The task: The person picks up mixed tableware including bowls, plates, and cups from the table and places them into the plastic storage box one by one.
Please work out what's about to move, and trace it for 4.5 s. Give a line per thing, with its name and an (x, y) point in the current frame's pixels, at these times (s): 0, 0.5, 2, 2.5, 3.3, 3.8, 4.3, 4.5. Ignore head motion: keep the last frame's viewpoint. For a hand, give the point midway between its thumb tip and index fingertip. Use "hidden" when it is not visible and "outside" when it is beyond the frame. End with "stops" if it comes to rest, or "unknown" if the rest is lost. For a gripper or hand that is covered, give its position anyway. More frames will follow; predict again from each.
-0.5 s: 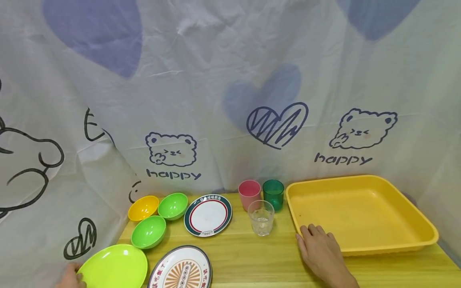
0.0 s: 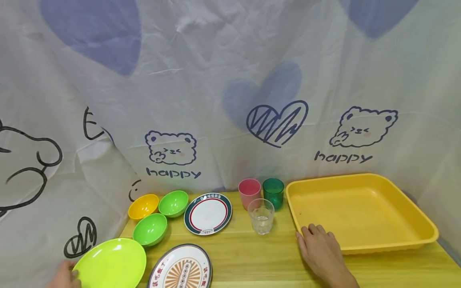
lime green plate: hidden hidden (195, 209) (213, 208) (239, 209) (248, 209) (254, 213) (257, 214)
right hand: (295, 233) (295, 233) (295, 234) (295, 233) (294, 234) (292, 223) (279, 198) (275, 197)

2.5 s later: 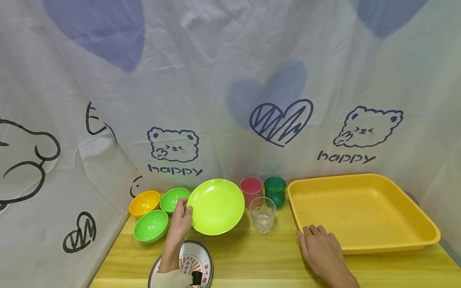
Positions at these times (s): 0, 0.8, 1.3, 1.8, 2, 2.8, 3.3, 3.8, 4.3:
lime green plate: (215, 207) (242, 208) (251, 209) (257, 213) (260, 214) (262, 216) (277, 215) (315, 207) (344, 204)
left hand: (191, 199) (213, 199) (223, 199) (228, 201) (231, 202) (233, 203) (235, 207) (216, 215) (196, 228)
right hand: (296, 232) (296, 233) (294, 222) (282, 198) (277, 196) (280, 198) (294, 194) (331, 187) (360, 185)

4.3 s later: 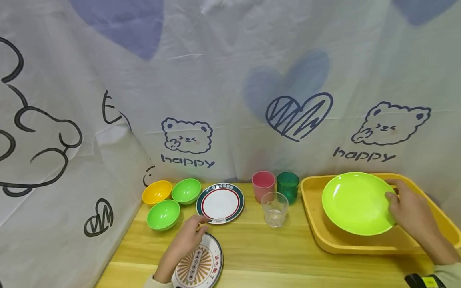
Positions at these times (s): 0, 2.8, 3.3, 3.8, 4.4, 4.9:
lime green plate: (360, 203) hidden hidden (388, 214) stops
white plate with orange sunburst: (194, 262) (193, 255) (191, 248) (194, 229) (195, 208) (196, 201)
left hand: (208, 220) (181, 229) (174, 224) (172, 212) (171, 201) (172, 195)

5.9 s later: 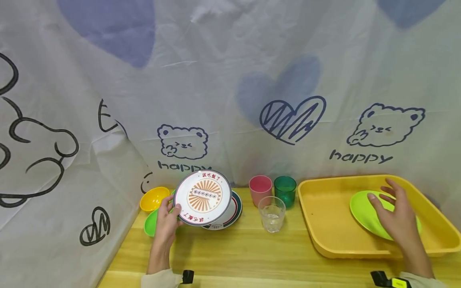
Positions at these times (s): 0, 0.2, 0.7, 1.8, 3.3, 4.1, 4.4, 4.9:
white plate with orange sunburst: (202, 198) (205, 199) (210, 200) (232, 207) (261, 222) (269, 227) (270, 228) (271, 231)
left hand: (179, 196) (180, 197) (186, 197) (206, 199) (233, 206) (240, 208) stops
right hand: (369, 185) (365, 184) (346, 186) (313, 191) (286, 201) (284, 207) (285, 208) (286, 210)

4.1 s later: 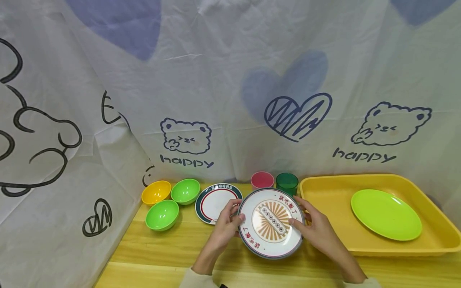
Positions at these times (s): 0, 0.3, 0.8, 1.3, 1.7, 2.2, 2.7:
white plate with orange sunburst: (271, 223) (272, 224) (273, 227) (276, 226) (288, 217) (306, 206) (335, 200)
left hand: (242, 204) (243, 205) (245, 206) (246, 204) (234, 201) (212, 201) (206, 201)
right hand: (286, 204) (287, 204) (288, 207) (290, 205) (303, 198) (321, 189) (349, 183)

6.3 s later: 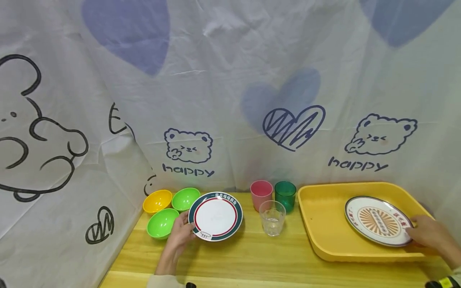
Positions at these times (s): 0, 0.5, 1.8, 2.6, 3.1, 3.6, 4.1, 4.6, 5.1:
white plate with teal and red rim: (215, 216) (211, 212) (217, 210) (228, 213) (238, 215) (249, 218) (258, 223) (269, 228) (273, 232)
left hand: (194, 213) (190, 210) (194, 207) (203, 206) (213, 206) (223, 208) (232, 209) (242, 212) (244, 216)

